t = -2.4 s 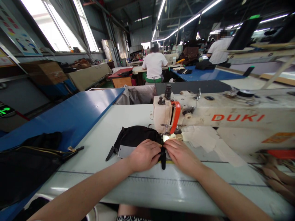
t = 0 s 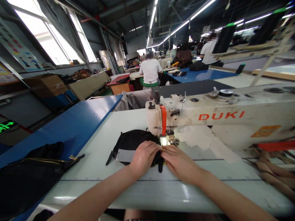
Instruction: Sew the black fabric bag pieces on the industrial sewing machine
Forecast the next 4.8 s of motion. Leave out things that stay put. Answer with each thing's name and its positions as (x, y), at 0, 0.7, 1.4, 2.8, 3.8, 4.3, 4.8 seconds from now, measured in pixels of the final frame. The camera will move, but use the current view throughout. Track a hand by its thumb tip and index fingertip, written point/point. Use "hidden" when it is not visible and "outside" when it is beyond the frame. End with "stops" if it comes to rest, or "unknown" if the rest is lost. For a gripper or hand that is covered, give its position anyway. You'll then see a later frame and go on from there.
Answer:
left hand: (158, 149)/(161, 148) (157, 147)/(157, 150) (160, 149)/(159, 150) (157, 155)/(161, 151) (155, 151)/(161, 146) stops
right hand: (166, 161)/(159, 159) (167, 161)/(161, 160) (167, 160)/(164, 163) (167, 160)/(162, 162) (164, 149)/(161, 148) (168, 150)/(162, 149) (167, 153)/(161, 152)

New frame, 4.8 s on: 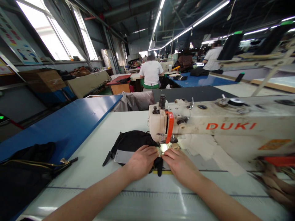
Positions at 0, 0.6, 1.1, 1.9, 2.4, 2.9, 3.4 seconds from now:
black fabric bag piece: (134, 145) (135, 141) (135, 140) (128, 149) (127, 149) stops
gray fabric label: (159, 151) (159, 146) (156, 147) (150, 147) (148, 145) (154, 145) (153, 146)
left hand: (155, 159)/(162, 155) (153, 153)/(161, 150) (155, 151)/(160, 148) (148, 164)/(153, 157) (154, 163)/(154, 149) (154, 155)/(159, 153) (154, 156)/(159, 153)
right hand: (168, 161)/(161, 160) (168, 157)/(163, 155) (168, 156)/(163, 154) (164, 165)/(157, 163) (172, 166)/(163, 165) outside outside

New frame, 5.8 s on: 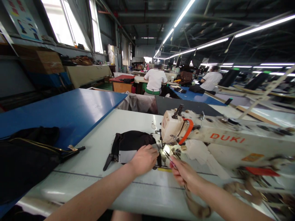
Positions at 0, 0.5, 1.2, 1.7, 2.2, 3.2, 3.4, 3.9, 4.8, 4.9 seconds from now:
black fabric bag piece: (135, 145) (134, 159) (156, 214) (149, 211) outside outside outside (78, 185) (130, 165) (130, 165)
gray fabric label: (155, 149) (149, 168) hidden hidden hidden hidden hidden hidden (109, 155) (109, 155)
gray fabric label: (127, 157) (120, 157) (134, 219) outside outside hidden hidden hidden (135, 149) hidden
left hand: (158, 159)/(158, 159) (113, 152)/(114, 148) (124, 210)/(133, 202) (130, 208)/(136, 204) (131, 195)/(131, 197) outside outside (125, 148)/(126, 151) (155, 155)/(156, 156) (155, 154)/(155, 155)

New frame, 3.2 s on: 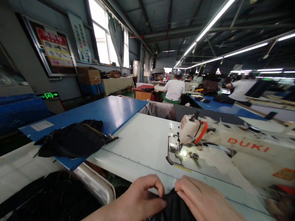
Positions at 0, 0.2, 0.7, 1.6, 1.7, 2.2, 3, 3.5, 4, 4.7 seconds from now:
black fabric bag piece: (174, 209) (170, 203) (126, 150) (151, 155) (151, 155) (157, 154) (160, 149) (161, 149) (161, 149) (163, 149)
gray fabric label: hidden hidden hidden (137, 144) (137, 144) (143, 143) (148, 139) (149, 138) stops
gray fabric label: hidden hidden hidden (155, 145) hidden hidden hidden hidden hidden (170, 141)
left hand: (167, 204)/(160, 198) (159, 186)/(157, 187) (153, 136)/(153, 138) (173, 152)/(173, 153) (173, 152)/(173, 153) (177, 151)/(176, 145) (177, 144)/(178, 141) (178, 145)/(179, 143) (178, 146)/(179, 144) (167, 147)/(167, 144)
right hand: (187, 194)/(180, 202) (176, 193)/(172, 193) (145, 148)/(146, 154) (174, 163)/(171, 163) (173, 163)/(171, 164) (181, 163)/(179, 164) (185, 157)/(182, 159) (184, 160)/(182, 160) (183, 160)/(182, 161) (186, 163)/(183, 163)

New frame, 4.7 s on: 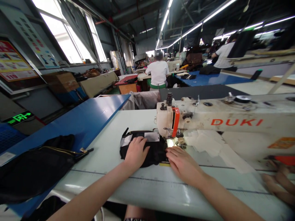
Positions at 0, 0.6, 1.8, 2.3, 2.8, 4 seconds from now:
gray fabric label: (152, 137) (153, 135) (155, 136) (156, 132) (151, 132) hidden
left hand: (148, 146)/(148, 142) (151, 138)/(153, 138) (159, 138)/(156, 137) (159, 134)/(154, 137) (151, 135)/(153, 137) unknown
right hand: (171, 159)/(167, 161) (171, 161)/(163, 158) (171, 162)/(161, 156) (171, 161)/(161, 157) (172, 162)/(160, 155) (173, 168)/(163, 161)

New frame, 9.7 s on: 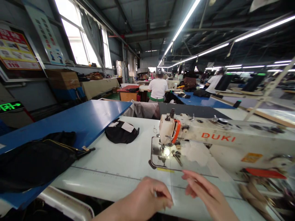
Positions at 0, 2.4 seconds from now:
left hand: (172, 202)/(173, 206) (164, 144)/(161, 149)

